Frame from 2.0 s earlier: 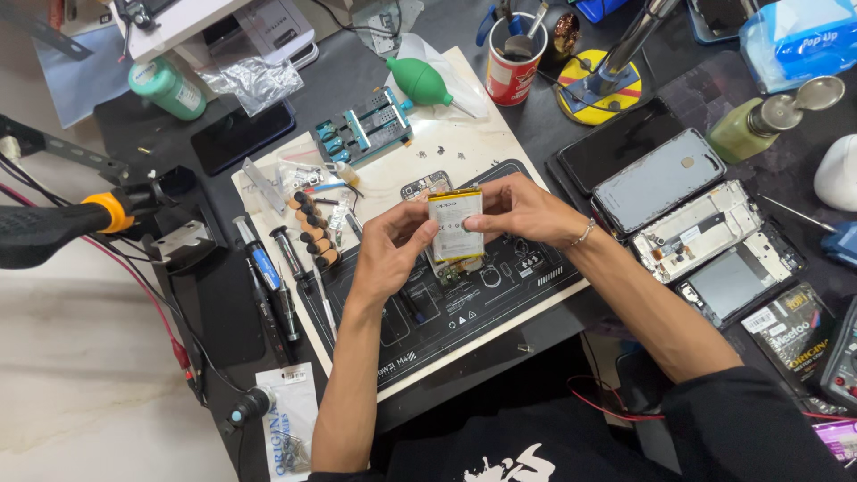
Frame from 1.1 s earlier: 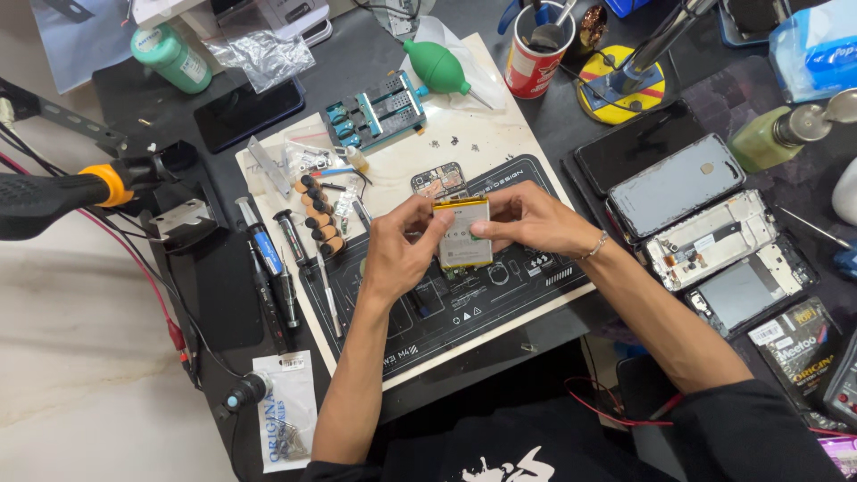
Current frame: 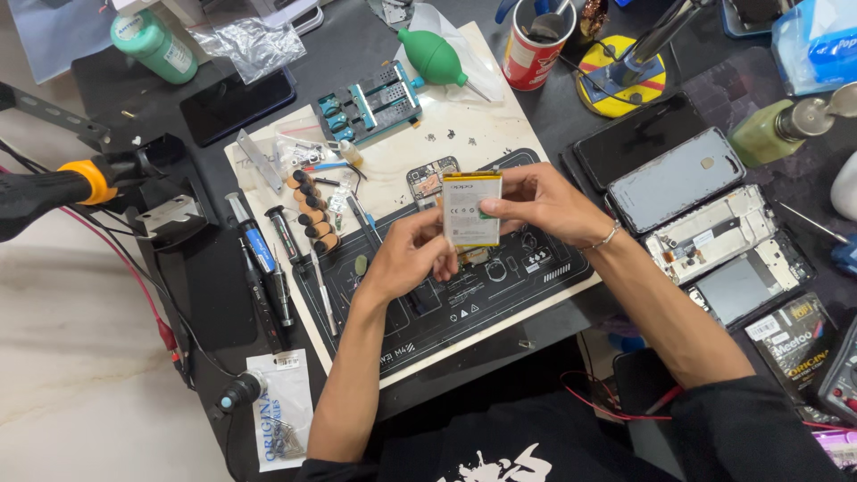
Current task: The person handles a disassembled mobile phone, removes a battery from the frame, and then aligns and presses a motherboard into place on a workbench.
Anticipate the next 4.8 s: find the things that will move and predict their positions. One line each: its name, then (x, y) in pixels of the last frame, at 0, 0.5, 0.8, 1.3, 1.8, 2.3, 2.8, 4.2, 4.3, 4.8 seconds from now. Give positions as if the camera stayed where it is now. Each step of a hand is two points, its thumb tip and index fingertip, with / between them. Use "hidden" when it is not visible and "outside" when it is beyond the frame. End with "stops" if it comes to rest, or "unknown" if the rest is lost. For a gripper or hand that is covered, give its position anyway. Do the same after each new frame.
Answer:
white phone battery with yellow edges: (471, 210) (467, 211) (468, 210) (466, 210) (465, 212) (464, 214) (465, 214) (471, 221) (472, 218) (497, 218)
left hand: (443, 244)/(465, 227) (444, 233)/(465, 226) (446, 234)/(466, 228) (451, 237)/(465, 229) (448, 236)/(465, 230) (443, 237)/(463, 233) (444, 240)/(463, 233) (460, 221)/(458, 212) (463, 218)/(457, 211) (479, 205)/(481, 204)
right hand: (485, 205)/(471, 196) (481, 207)/(469, 198) (480, 207)/(468, 199) (479, 207)/(468, 198) (478, 207)/(466, 200) (476, 207)/(465, 203) (477, 208)/(466, 205) (482, 210)/(470, 205) (489, 208)/(472, 204) (520, 204)/(497, 197)

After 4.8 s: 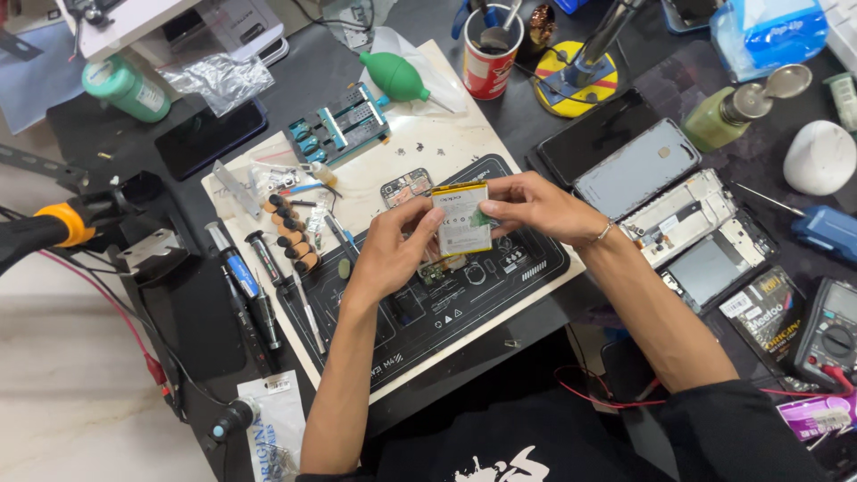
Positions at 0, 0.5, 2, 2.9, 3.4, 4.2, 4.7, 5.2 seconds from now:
white phone battery with yellow edges: (462, 221) (492, 212) (620, 208) (743, 262) (741, 259) (743, 257) (733, 275) (733, 275)
left hand: (442, 210)/(446, 210) (475, 194)/(471, 199) (622, 191)/(616, 185) (764, 236)/(765, 229) (775, 241)/(773, 220) (723, 267)/(756, 235) (712, 259)/(738, 229) (708, 254)/(737, 227)
right hand: (483, 206)/(463, 202) (516, 199)/(502, 197) (642, 211)/(640, 196) (790, 272)/(803, 258) (783, 267)/(795, 256) (750, 299)/(820, 233) (726, 297)/(815, 222) (732, 297)/(813, 220)

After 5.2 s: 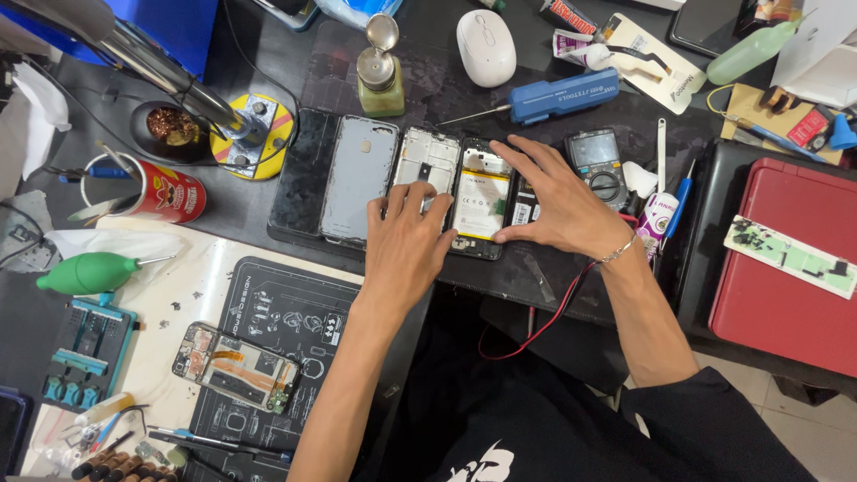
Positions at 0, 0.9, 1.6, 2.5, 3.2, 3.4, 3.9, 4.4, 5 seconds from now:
left hand: (450, 234)/(447, 200) (426, 209)/(422, 193) (247, 363)/(248, 360) (195, 455)/(182, 437) (240, 423)/(177, 419) (213, 434)/(191, 430) (199, 428)/(193, 428) (215, 409)/(205, 407) (211, 415)/(204, 412)
right hand: (496, 250)/(496, 144) (494, 211)/(497, 151) (347, 318)/(348, 305) (275, 410)/(195, 395) (266, 403)/(211, 378) (264, 400)/(212, 375) (262, 396)/(234, 372) (266, 391)/(246, 368) (266, 391)/(249, 365)

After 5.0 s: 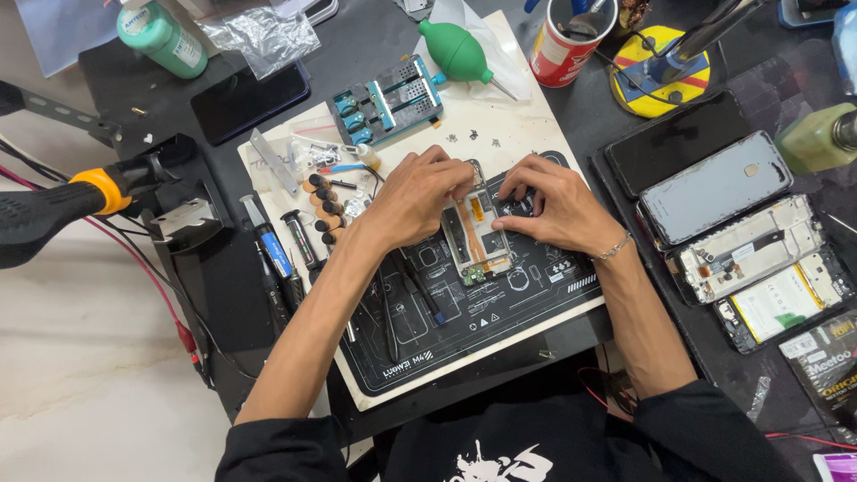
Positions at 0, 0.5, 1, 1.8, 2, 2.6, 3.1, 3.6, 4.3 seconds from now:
right hand: (495, 229)/(503, 199) (506, 226)/(524, 210) (515, 196)/(521, 176) (531, 166)/(538, 160) (557, 147)/(564, 142) (548, 133)/(546, 122) (492, 209)/(496, 185) (492, 212)/(500, 194) (493, 212)/(501, 195)

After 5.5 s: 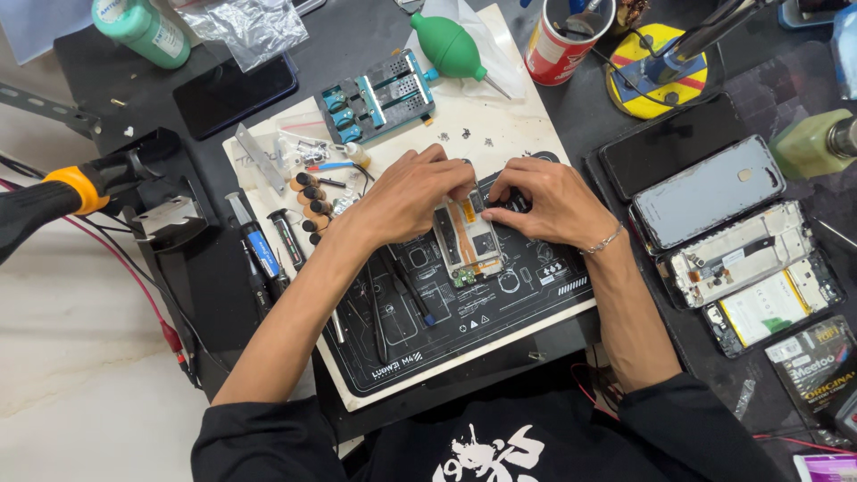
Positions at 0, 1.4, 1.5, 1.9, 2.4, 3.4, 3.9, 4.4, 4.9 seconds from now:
left hand: (434, 210)/(454, 199) (433, 206)/(450, 191) (440, 208)/(450, 198) (446, 209)/(453, 198) (437, 214)/(439, 199) (428, 209)/(427, 199) (434, 221)/(423, 222) (435, 224)/(433, 221) (437, 221)/(429, 215)
right hand: (486, 216)/(495, 198) (488, 220)/(495, 200) (488, 221)/(495, 201) (488, 223)/(495, 201) (484, 221)/(493, 201) (480, 229)/(462, 195) stops

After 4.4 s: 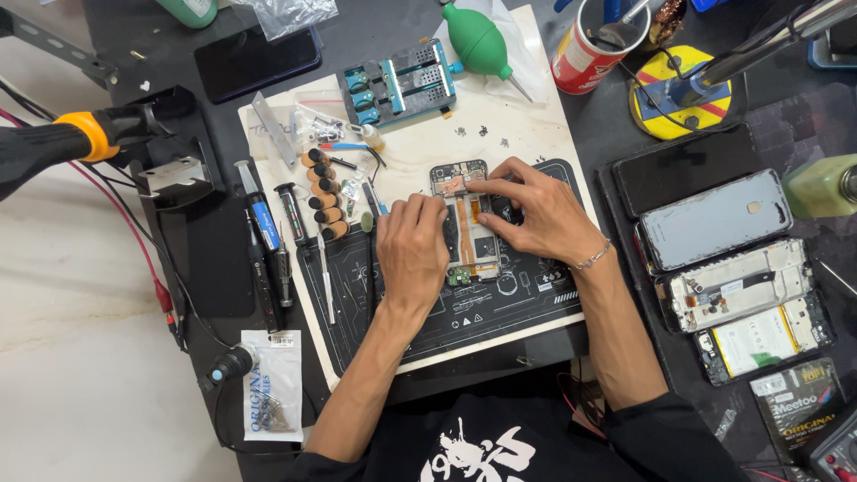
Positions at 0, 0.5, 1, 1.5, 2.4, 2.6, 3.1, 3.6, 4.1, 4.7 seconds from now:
left hand: (441, 213)/(440, 209) (444, 210)/(437, 202) (438, 210)/(437, 204) (441, 242)/(443, 210) (446, 209)/(442, 204) (446, 209)/(441, 204) (442, 212)/(443, 207) (453, 213)/(451, 194) (432, 232)/(448, 197) (455, 217)/(453, 199)

